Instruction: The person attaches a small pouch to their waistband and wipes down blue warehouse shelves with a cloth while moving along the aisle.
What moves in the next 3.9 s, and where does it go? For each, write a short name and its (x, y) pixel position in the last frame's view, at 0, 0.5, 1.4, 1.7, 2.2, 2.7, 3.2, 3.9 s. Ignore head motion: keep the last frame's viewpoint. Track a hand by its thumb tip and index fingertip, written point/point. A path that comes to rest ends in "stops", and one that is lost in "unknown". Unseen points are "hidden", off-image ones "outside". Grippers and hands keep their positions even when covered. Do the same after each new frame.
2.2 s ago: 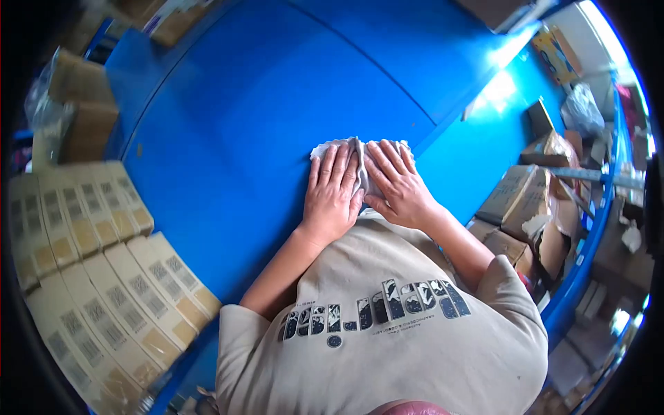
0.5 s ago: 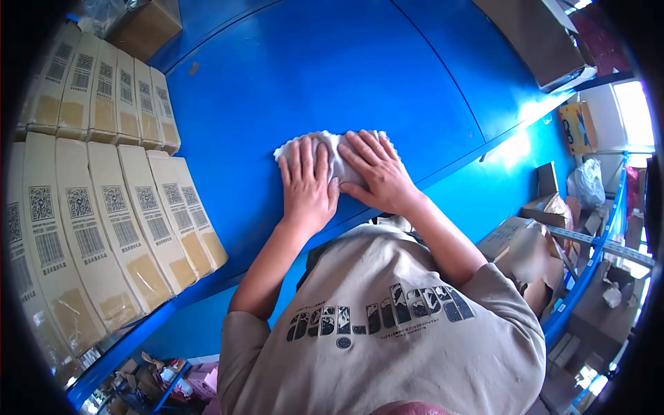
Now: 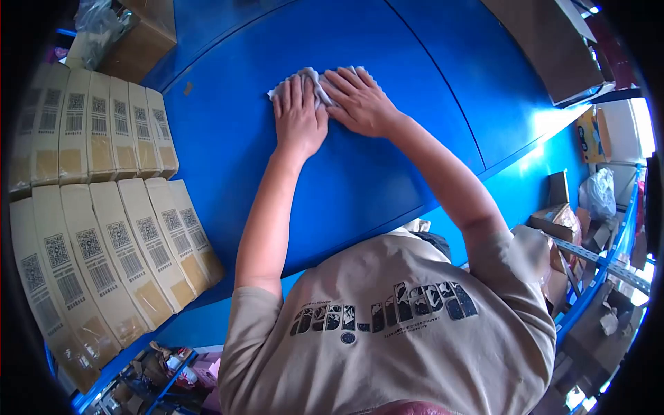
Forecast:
light gray cleaning cloth: (322, 90) (321, 106) (223, 186) (212, 142) (225, 158) (262, 208) (275, 204) (277, 207)
left hand: (321, 105)/(309, 80) (322, 124)/(308, 99) (231, 196)/(210, 181) (217, 152)/(199, 140) (230, 171)/(209, 159) (273, 224)/(242, 209) (236, 216)/(219, 202) (233, 218)/(224, 207)
right hand: (326, 111)/(321, 81) (329, 126)/(322, 93) (239, 201)/(224, 182) (225, 158)/(213, 138) (240, 170)/(230, 143) (292, 224)/(271, 195) (301, 164)/(288, 147) (309, 173)/(307, 168)

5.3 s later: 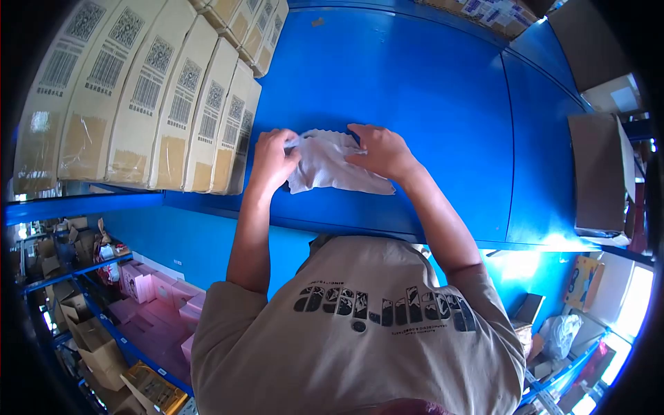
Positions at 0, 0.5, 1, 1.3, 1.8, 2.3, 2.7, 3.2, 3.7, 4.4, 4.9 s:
light gray cleaning cloth: (334, 163) (335, 174) (373, 171) (372, 164) (368, 163) (374, 162) (373, 160) (368, 180) (364, 168) (363, 168) (428, 156)
left hand: (290, 153)/(293, 139) (299, 161)/(300, 152) (327, 150)/(326, 140) (325, 143)/(325, 132) (321, 152)/(324, 140) (325, 151)/(326, 144) (321, 190)/(316, 187) (322, 199)/(320, 195) (319, 157)/(317, 146) (358, 189)/(348, 151) (414, 176)/(418, 138)
right hand: (351, 151)/(351, 132) (369, 183)/(372, 172) (416, 171)/(419, 163) (424, 154)/(425, 146) (419, 154)/(420, 151) (421, 149)/(423, 147) (429, 196)/(429, 192) (424, 176)/(423, 172) (414, 148)/(415, 143) (372, 189)/(373, 157) (427, 179)/(440, 152)

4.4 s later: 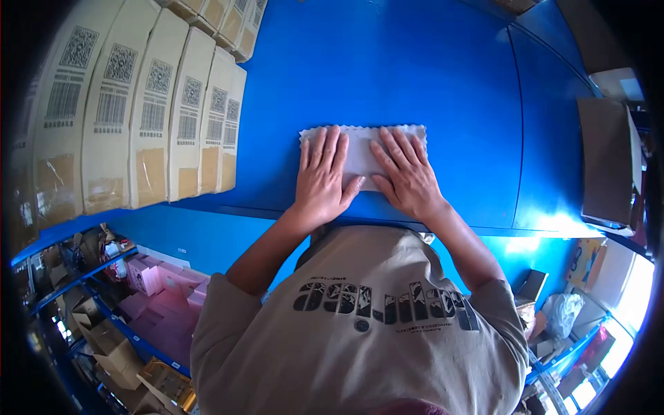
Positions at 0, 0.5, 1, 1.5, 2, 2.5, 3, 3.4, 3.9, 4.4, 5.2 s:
light gray cleaning cloth: (362, 156) (432, 140) (507, 179) (529, 97) (526, 85) (514, 152) (452, 193) (319, 196) (368, 195) (514, 216) (579, 216)
left hand: (357, 178)/(345, 137) (418, 162)/(421, 120) (495, 180)/(507, 154) (524, 104)/(522, 81) (524, 88)/(519, 68) (501, 165)/(510, 139) (441, 214)/(448, 182) (318, 216)/(307, 192) (363, 216)/(362, 185) (502, 231)/(514, 204) (573, 220)/(579, 204)
right hand: (372, 177)/(372, 142) (432, 165)/(446, 136) (499, 193)/(516, 180) (529, 111)/(534, 93) (527, 98)/(531, 81) (510, 171)/(518, 147) (444, 216)/(455, 186) (328, 219)/(324, 185) (372, 223)/(372, 191) (511, 240)/(520, 214) (576, 226)/(582, 212)

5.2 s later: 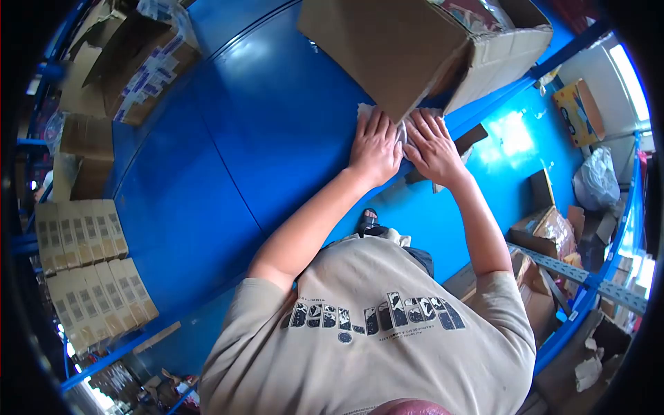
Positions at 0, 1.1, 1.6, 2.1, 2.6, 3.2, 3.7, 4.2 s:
light gray cleaning cloth: (403, 129) (247, 120) (220, 85) (222, 110) (220, 199) (186, 180) (175, 163) (178, 257)
left hand: (398, 145)/(390, 116) (247, 135)/(235, 116) (219, 95)/(210, 83) (221, 124)/(210, 109) (229, 219)/(211, 200) (191, 195)/(177, 179) (178, 178)/(166, 165) (190, 265)/(174, 256)
right hand: (403, 148)/(402, 120) (252, 131)/(247, 109) (225, 93)/(222, 77) (229, 118)/(225, 98) (227, 214)/(216, 189) (195, 190)/(184, 172) (188, 173)/(182, 156) (188, 261)/(176, 245)

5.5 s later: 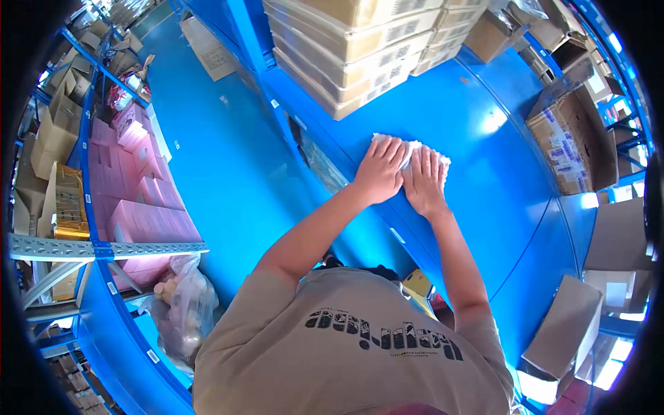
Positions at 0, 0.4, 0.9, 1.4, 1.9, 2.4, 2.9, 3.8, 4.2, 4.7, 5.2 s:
light gray cleaning cloth: (409, 157) (371, 167) (333, 153) (324, 136) (325, 143) (254, 189) (162, 275) (121, 345) (105, 320) (91, 301) (90, 301)
left hand: (399, 170)/(405, 145) (360, 187)/(364, 159) (326, 173)/(328, 142) (322, 159)/(318, 131) (327, 164)/(321, 139) (257, 198)/(254, 182) (167, 282)/(155, 271) (130, 350)/(124, 351) (112, 327)/(107, 327) (97, 306)/(91, 306) (95, 303)/(90, 304)
right hand: (406, 173)/(416, 151) (366, 189)/(376, 164) (335, 173)/(338, 143) (322, 160)/(319, 132) (337, 161)/(328, 143) (254, 185)/(254, 184) (164, 271)/(165, 270) (122, 342)/(117, 339) (106, 316)/(99, 313) (93, 299)/(86, 295) (92, 298)/(87, 293)

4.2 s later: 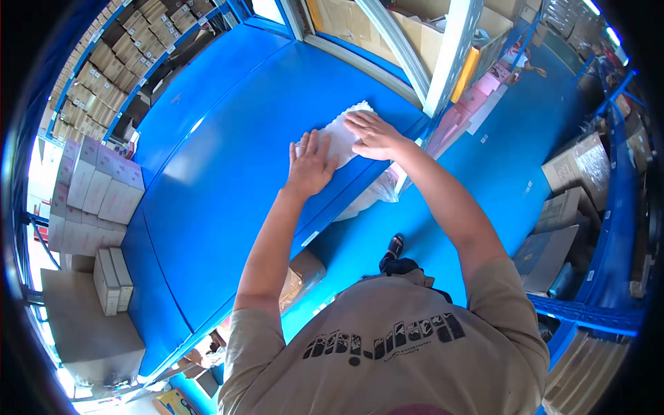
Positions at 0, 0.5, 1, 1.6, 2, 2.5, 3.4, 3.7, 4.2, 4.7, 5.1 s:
light gray cleaning cloth: (339, 137) (350, 93) (349, 89) (348, 150) (263, 212) (225, 247) (304, 142) (301, 110) (297, 97) (303, 116) (325, 170)
left hand: (334, 157)/(323, 135) (349, 108)/(340, 91) (351, 102)/(341, 85) (345, 171)/(344, 145) (269, 247)/(267, 221) (241, 273)/(228, 253) (308, 166)/(302, 143) (305, 128)/(298, 110) (299, 110)/(292, 96) (304, 131)/(293, 116) (330, 203)/(319, 173)
right hand: (349, 141)/(344, 121) (358, 101)/(357, 81) (359, 98)/(358, 80) (354, 168)/(356, 139) (272, 237)/(269, 207) (239, 264)/(225, 241) (313, 155)/(310, 135) (309, 120)/(308, 101) (302, 103)/(304, 88) (308, 122)/(312, 104) (339, 184)/(339, 159)

